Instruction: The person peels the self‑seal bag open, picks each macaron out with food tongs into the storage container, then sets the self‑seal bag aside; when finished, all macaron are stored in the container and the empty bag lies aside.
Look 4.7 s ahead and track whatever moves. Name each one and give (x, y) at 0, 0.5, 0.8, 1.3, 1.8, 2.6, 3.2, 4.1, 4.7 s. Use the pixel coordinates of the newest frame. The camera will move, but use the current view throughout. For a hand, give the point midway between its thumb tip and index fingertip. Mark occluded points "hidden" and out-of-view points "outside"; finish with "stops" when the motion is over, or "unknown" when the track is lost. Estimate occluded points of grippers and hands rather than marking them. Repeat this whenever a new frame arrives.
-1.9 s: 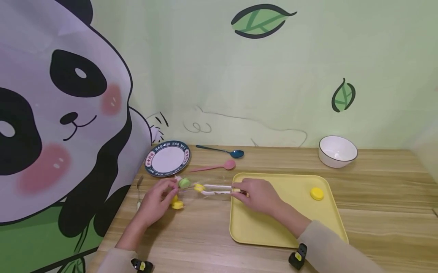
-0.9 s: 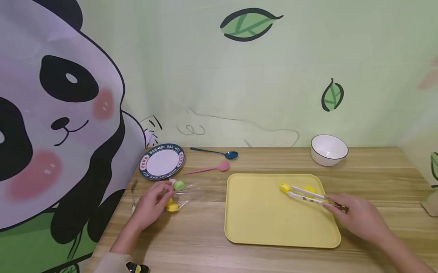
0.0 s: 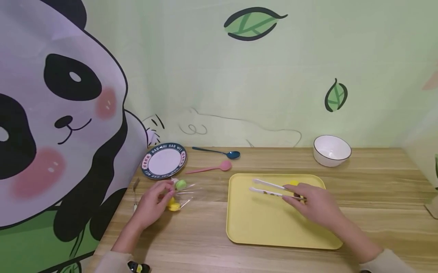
white food tongs: (279, 191) (237, 188) (239, 186) (238, 186) (218, 186) (198, 187) (204, 188) (283, 189) (300, 192)
green macaron: (181, 185) (181, 185) (181, 185) (181, 185) (181, 185) (181, 185) (183, 189) (257, 183) (278, 185)
right hand: (276, 190) (238, 187) (240, 185) (240, 185) (220, 183) (200, 184) (207, 184) (282, 188) (298, 190)

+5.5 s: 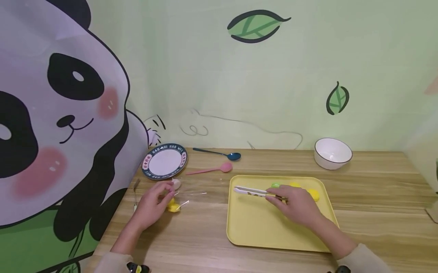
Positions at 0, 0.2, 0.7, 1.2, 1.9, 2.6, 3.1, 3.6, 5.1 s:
white food tongs: (260, 193) (245, 193) (222, 190) (201, 192) (196, 188) (198, 188) (207, 188) (196, 189) (278, 195)
pink macaron: (176, 184) (176, 184) (176, 184) (176, 184) (176, 184) (178, 185) (177, 188) (177, 187) (253, 188)
right hand: (260, 192) (247, 192) (224, 189) (205, 188) (198, 185) (202, 186) (209, 185) (199, 185) (278, 195)

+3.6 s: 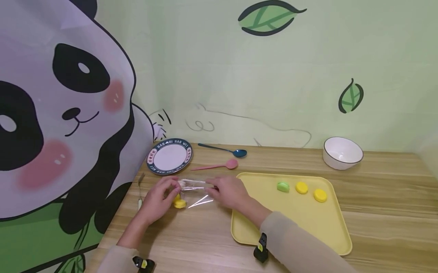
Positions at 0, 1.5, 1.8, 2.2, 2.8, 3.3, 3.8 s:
white food tongs: (201, 186) (285, 195) (294, 197) (296, 203) (283, 193) (248, 188) (227, 189)
pink macaron: (181, 184) (260, 188) (269, 188) stops
right hand: (204, 182) (284, 195) (293, 196) (294, 201) (281, 193) (251, 187) (231, 186)

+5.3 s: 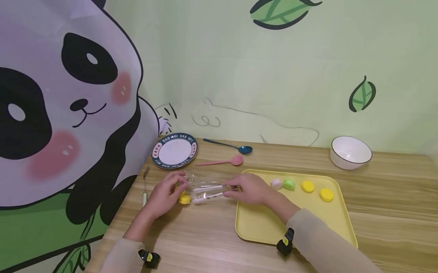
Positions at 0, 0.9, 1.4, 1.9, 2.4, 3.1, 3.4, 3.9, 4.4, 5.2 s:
white food tongs: (215, 192) (209, 194) (208, 196) (207, 196) (206, 198) (212, 196) (207, 197) (220, 194) (267, 196) (351, 217)
yellow macaron: (185, 199) (185, 199) (185, 199) (185, 199) (185, 199) (185, 199) (186, 199) (200, 194) (241, 194) (319, 205)
right hand: (220, 185) (215, 188) (215, 189) (214, 190) (212, 191) (218, 190) (214, 191) (227, 189) (269, 194) (347, 214)

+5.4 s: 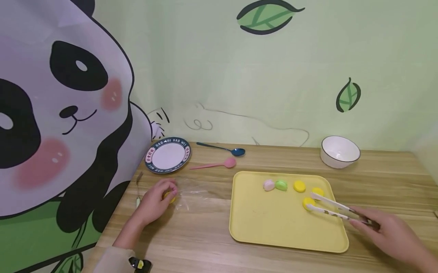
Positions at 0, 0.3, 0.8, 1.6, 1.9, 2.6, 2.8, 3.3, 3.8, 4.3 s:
white food tongs: (341, 211) (314, 201) (260, 195) (213, 197) (201, 198) (192, 197) (193, 198) (196, 197) (203, 197) (245, 199)
yellow macaron: (170, 197) (170, 197) (170, 197) (170, 197) (170, 197) (170, 197) (170, 197) (180, 196) (185, 198) (222, 198)
right hand: (335, 210) (313, 202) (264, 194) (218, 193) (207, 192) (196, 192) (197, 191) (202, 193) (210, 191) (247, 196)

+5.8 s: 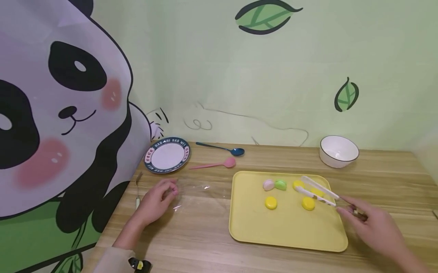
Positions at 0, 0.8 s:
white food tongs: (326, 196) (366, 204)
right hand: (326, 200) (359, 210)

